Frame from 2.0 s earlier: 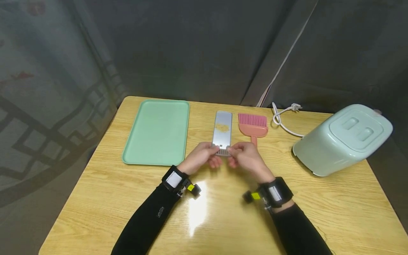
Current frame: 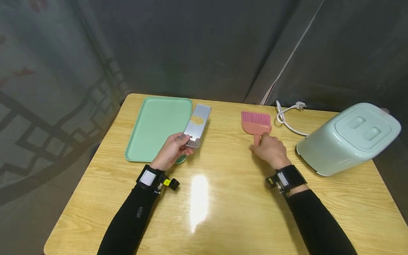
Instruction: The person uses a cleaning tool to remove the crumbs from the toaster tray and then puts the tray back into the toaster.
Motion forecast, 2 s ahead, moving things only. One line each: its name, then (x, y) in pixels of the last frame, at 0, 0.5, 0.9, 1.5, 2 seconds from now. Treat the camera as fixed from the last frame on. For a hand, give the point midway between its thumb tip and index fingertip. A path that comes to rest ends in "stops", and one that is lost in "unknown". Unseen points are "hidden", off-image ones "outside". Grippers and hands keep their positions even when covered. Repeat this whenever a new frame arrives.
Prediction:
left hand: (193, 138) (186, 136) stops
right hand: (260, 147) (260, 143) (263, 139) (268, 121) (270, 113)

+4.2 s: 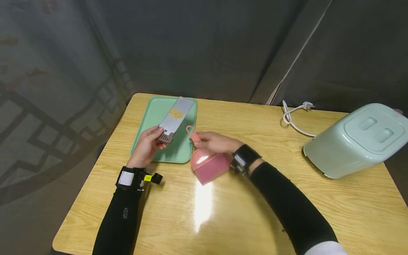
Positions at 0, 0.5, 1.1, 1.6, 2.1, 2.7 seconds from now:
metal toaster crumb tray: (175, 118) (175, 119) (179, 120) (185, 121) (190, 123) (193, 125)
pink hand brush: (207, 161) (207, 164) (222, 171) (238, 175) (248, 178) (247, 165)
green plastic tray: (166, 130) (168, 130) (183, 133) (200, 137) (210, 139) (209, 139)
left hand: (166, 129) (166, 130) (171, 131) (176, 132) (181, 132) (184, 135)
right hand: (194, 142) (197, 148) (213, 152) (230, 156) (241, 160) (244, 147)

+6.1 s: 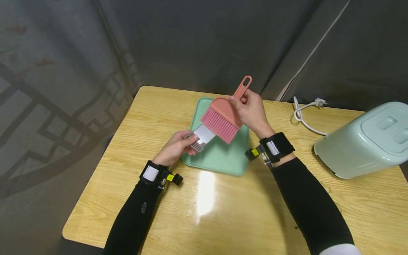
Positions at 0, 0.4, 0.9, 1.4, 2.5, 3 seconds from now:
pink hand brush: (226, 115) (225, 115) (227, 114) (230, 114) (238, 112) (239, 109)
right hand: (235, 96) (234, 96) (236, 96) (239, 96) (249, 95) (251, 92)

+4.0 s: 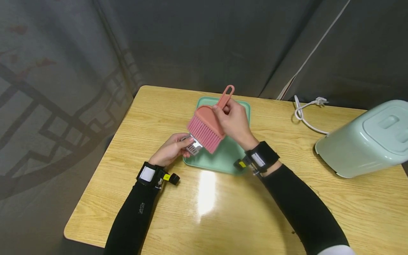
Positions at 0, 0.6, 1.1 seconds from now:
pink hand brush: (210, 123) (218, 120) (229, 116)
right hand: (218, 106) (226, 103) (239, 98)

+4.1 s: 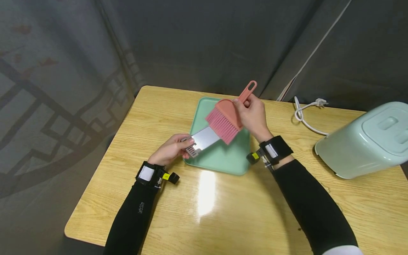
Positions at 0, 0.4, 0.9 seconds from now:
pink hand brush: (228, 117) (237, 113) (242, 112)
right hand: (239, 99) (249, 96) (255, 94)

